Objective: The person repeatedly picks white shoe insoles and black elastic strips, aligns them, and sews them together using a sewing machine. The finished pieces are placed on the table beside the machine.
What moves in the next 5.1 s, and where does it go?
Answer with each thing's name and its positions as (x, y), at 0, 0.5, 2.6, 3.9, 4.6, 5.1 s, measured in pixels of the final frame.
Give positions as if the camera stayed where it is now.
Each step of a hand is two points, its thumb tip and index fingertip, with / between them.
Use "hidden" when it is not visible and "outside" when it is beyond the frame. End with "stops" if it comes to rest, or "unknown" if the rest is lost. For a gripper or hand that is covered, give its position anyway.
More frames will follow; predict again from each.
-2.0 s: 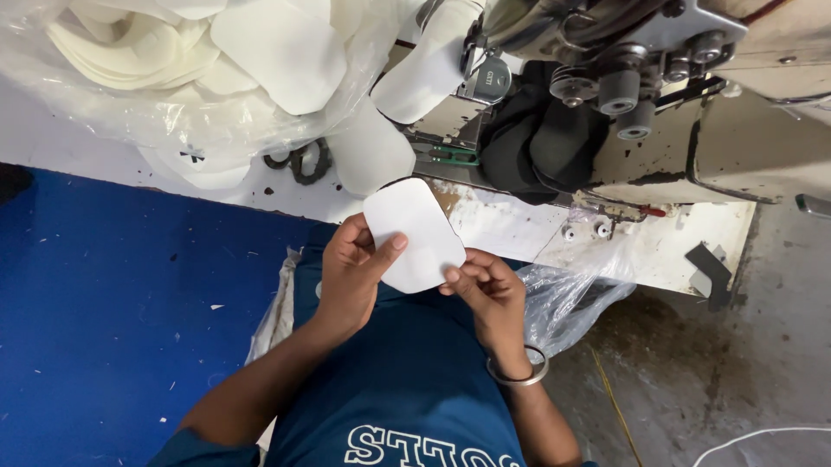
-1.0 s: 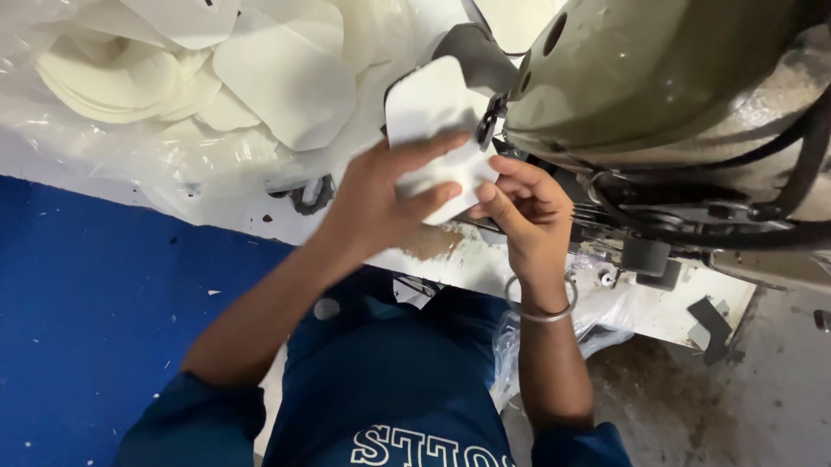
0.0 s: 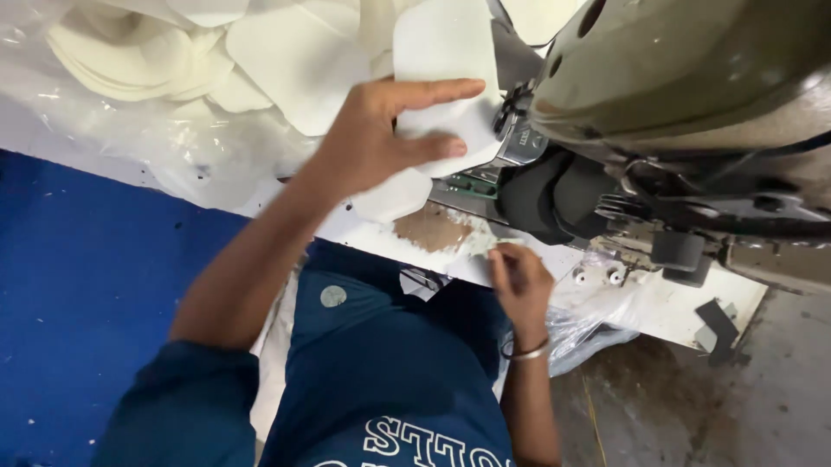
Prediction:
white insole piece with black backing: (448, 86) (418, 110) (470, 97) (464, 111) stops
black fabric piece: hidden hidden hidden (500, 238) (472, 246) (462, 286)
white insole piece: (296, 62) (296, 62) (296, 62) (296, 62) (296, 62) (306, 82)
left hand: (462, 165)/(481, 101) (449, 153)/(446, 100) (439, 71)/(441, 33) (482, 238)/(491, 241) (455, 285)/(454, 266) (310, 104)/(204, 38)
right hand: (498, 252)/(506, 249) (478, 245)/(484, 249) (655, 224)/(686, 211) (489, 286)/(512, 260) (491, 284)/(487, 255) (463, 290)/(499, 255)

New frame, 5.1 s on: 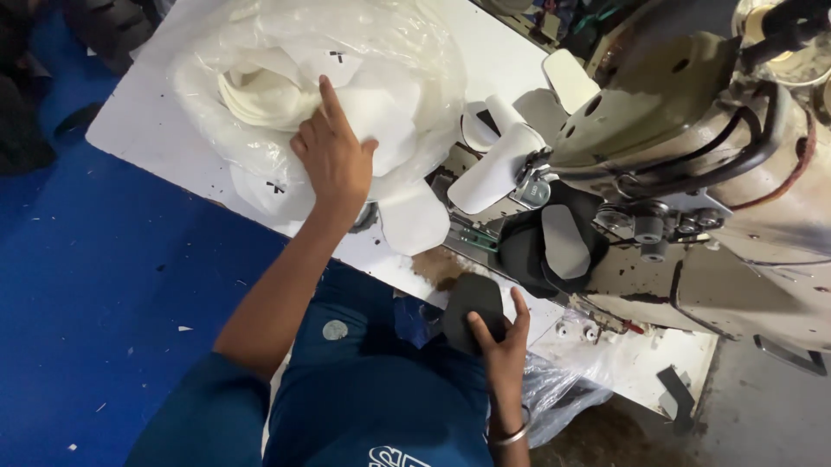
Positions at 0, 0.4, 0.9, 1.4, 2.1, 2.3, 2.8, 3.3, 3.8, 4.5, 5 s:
black fabric piece: (473, 313) (478, 309) (453, 303) (433, 263) (471, 330) (457, 330) (458, 310) (494, 289) (487, 299) (465, 296) (466, 323)
white insole piece: (379, 127) (411, 139) (460, 259) (424, 201) (424, 214) (424, 214) (424, 214) (424, 214) (424, 214) hidden hidden
white insole piece: hidden hidden hidden hidden hidden hidden (414, 292) (466, 306) (460, 288) (428, 218) (428, 218)
clear plastic bag of white pieces: (316, 101) (316, 101) (316, 101) (319, 76) (326, 117) stops
left hand: (374, 145)/(319, 83) (394, 173)/(362, 134) (434, 272)/(437, 240) (382, 139)/(382, 128) (324, 83)/(330, 46) (311, 68)/(320, 36) (415, 266)/(441, 251) (440, 292)/(443, 282) (400, 228)/(401, 196) (398, 225)/(392, 194) (377, 81)/(379, 68)
right hand: (474, 315)/(506, 290) (477, 319)/(496, 295) (462, 278)/(460, 259) (435, 221)/(446, 233) (475, 324)/(478, 329) (461, 328)/(466, 328) (466, 333)/(464, 314) (492, 314)/(478, 309) (486, 303)/(474, 306) (473, 287)/(477, 290) (467, 336)/(473, 323)

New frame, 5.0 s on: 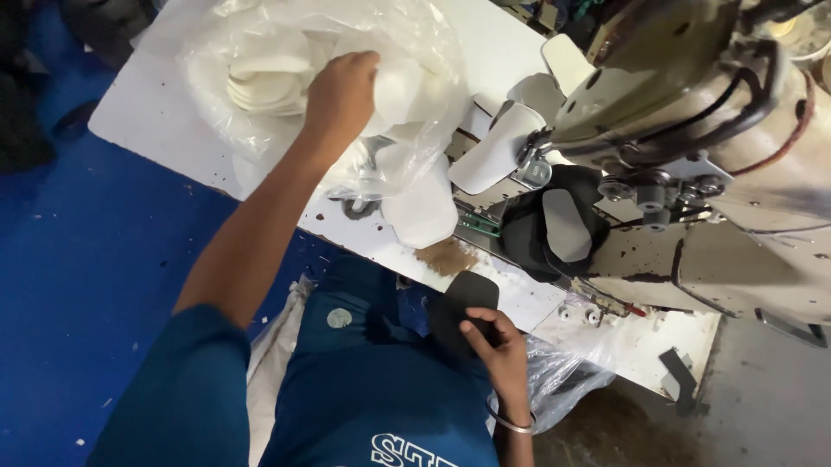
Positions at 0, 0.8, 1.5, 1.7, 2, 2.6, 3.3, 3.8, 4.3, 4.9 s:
black fabric piece: (464, 313) (466, 277) (441, 243) (467, 276) (475, 286) (437, 196) hidden hidden hidden hidden
white insole piece: (390, 86) (437, 274) (442, 286) (442, 284) (449, 289) (477, 215) (490, 152) (501, 126) (470, 136) (471, 130)
left hand: (367, 73)/(369, 61) (435, 280)/(439, 277) (437, 286)/(430, 269) (439, 287)/(430, 262) (440, 302)/(434, 262) (489, 258)/(491, 228) (478, 174)/(508, 139) (489, 184)/(515, 135) (489, 182)/(487, 141) (493, 171)/(489, 132)
right hand: (465, 325)/(471, 312) (459, 317)/(455, 313) (460, 326)/(471, 322) (463, 329)/(483, 315) (470, 333)/(488, 319) (506, 261)/(513, 248) (713, 325)/(748, 339) (527, 285)/(533, 286) (504, 278)/(505, 282) (497, 278)/(496, 282)

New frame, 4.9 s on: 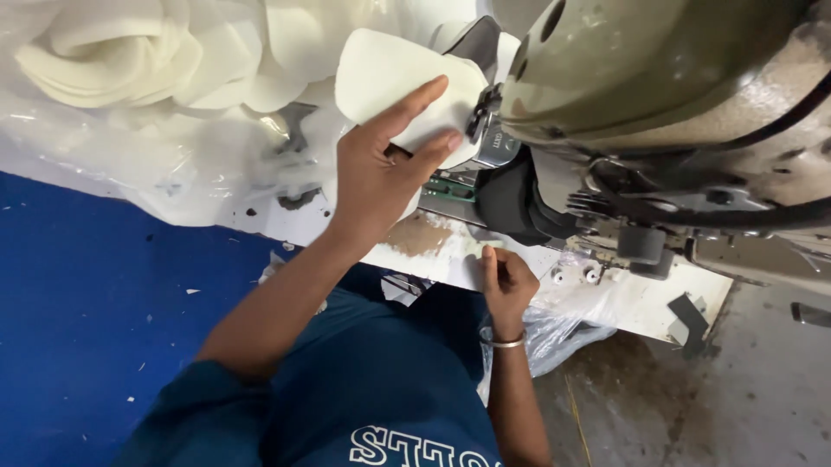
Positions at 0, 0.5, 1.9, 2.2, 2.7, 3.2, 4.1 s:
white insole piece: (410, 96) (408, 128) (449, 89) stops
black fabric piece: hidden hidden (563, 185) (606, 196) (501, 256) (468, 272) hidden
clear plastic bag of white pieces: (162, 93) (162, 93) (162, 93) (191, 68) (205, 70) (202, 85) (202, 85)
left hand: (454, 143)/(444, 87) (453, 168)/(437, 124) (377, 200)/(377, 171) (139, 100)/(112, 17) (231, 97)/(234, 32) (267, 46)/outside (443, 282)/(441, 253)
right hand: (488, 248)/(489, 252) (730, 296)/(777, 311) (564, 171)/(580, 161) (610, 211)/(617, 209) (518, 278)/(522, 265) (483, 289)/(485, 275) (445, 299)/(442, 286)

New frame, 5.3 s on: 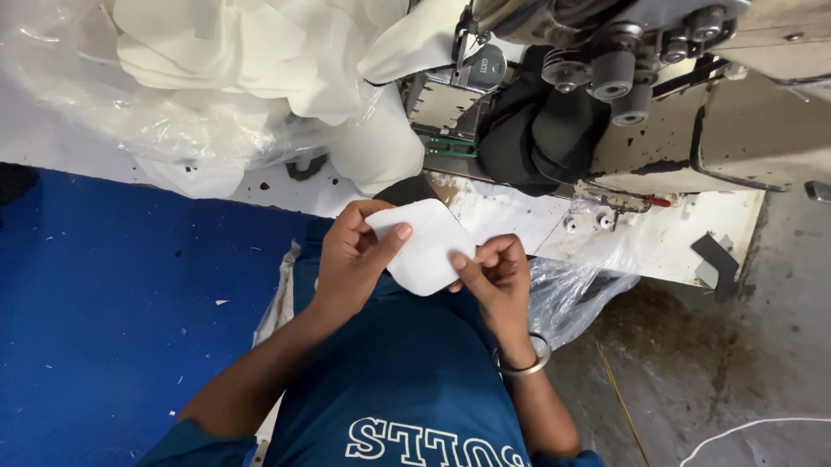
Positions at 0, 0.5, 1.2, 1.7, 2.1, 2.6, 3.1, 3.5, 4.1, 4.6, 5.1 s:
black fabric piece: (405, 191) (415, 174) (370, 26) hidden hidden hidden hidden hidden hidden hidden hidden
white insole piece: (422, 245) (425, 235) (399, 95) (398, 21) (404, 25) (371, 33) (378, 62) (368, 46) (374, 74) (399, 75) (400, 40)
left hand: (403, 229)/(396, 216) (404, 235)/(359, 178) (420, 135)/(410, 78) (401, 76)/(424, 17) (396, 78)/(429, 11) (415, 88)/(401, 6) (412, 97)/(398, 41) (410, 72)/(392, 18) (415, 117)/(401, 74) (469, 148)/(423, 70) (418, 128)/(421, 47)
right hand: (459, 258)/(474, 252) (458, 266)/(464, 247) (448, 139)/(460, 108) (775, 187)/(814, 191) (760, 229)/(783, 227) (482, 202)/(485, 198) (487, 201)/(488, 204) (478, 200)/(476, 203) (560, 201)/(587, 182) (756, 173)/outside (744, 190)/(786, 189)

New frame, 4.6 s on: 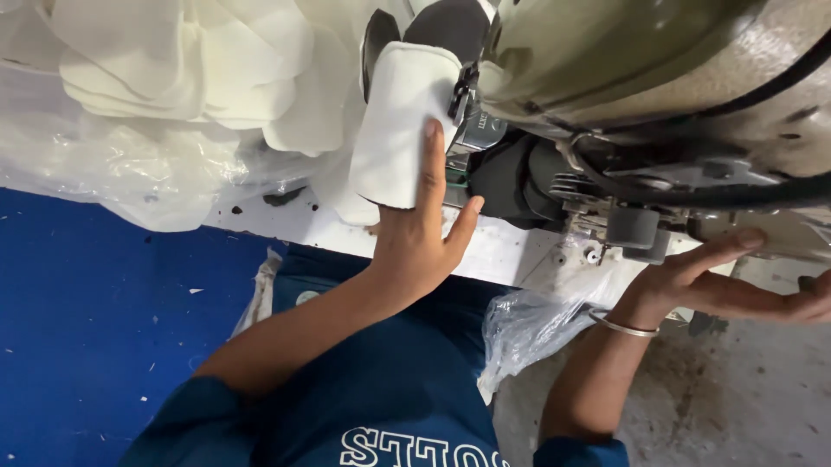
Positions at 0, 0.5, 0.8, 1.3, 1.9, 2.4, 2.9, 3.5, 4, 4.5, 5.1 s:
white insole piece: (405, 126) (409, 90) (417, 87) stops
black fabric piece: hidden hidden hidden hidden (556, 191) (493, 226) (431, 260) (398, 276) (422, 235) (397, 217) (388, 217)
white insole piece: hidden hidden hidden hidden hidden hidden hidden (331, 173) (400, 267) (396, 268) (397, 274)
left hand: (473, 203)/(431, 130) (422, 179)/(430, 105) (403, 229)/(409, 191) (433, 270)/(444, 250) (557, 198)/(565, 165) (484, 268)/(477, 251) (249, 121)/(192, 77) (334, 241)/(343, 218) (386, 264)/(395, 245) (384, 264)/(390, 247) (386, 272)/(366, 227)
right hand: (760, 241)/outside (747, 262)/(788, 264) (519, 122)/(534, 102) (541, 151)/(568, 142) (577, 167)/(588, 163) (473, 297)/(486, 278) (437, 285)/(442, 267) (439, 283)/(418, 269) (439, 279)/(419, 271) (434, 297)/(440, 293) (436, 305)/(457, 283)

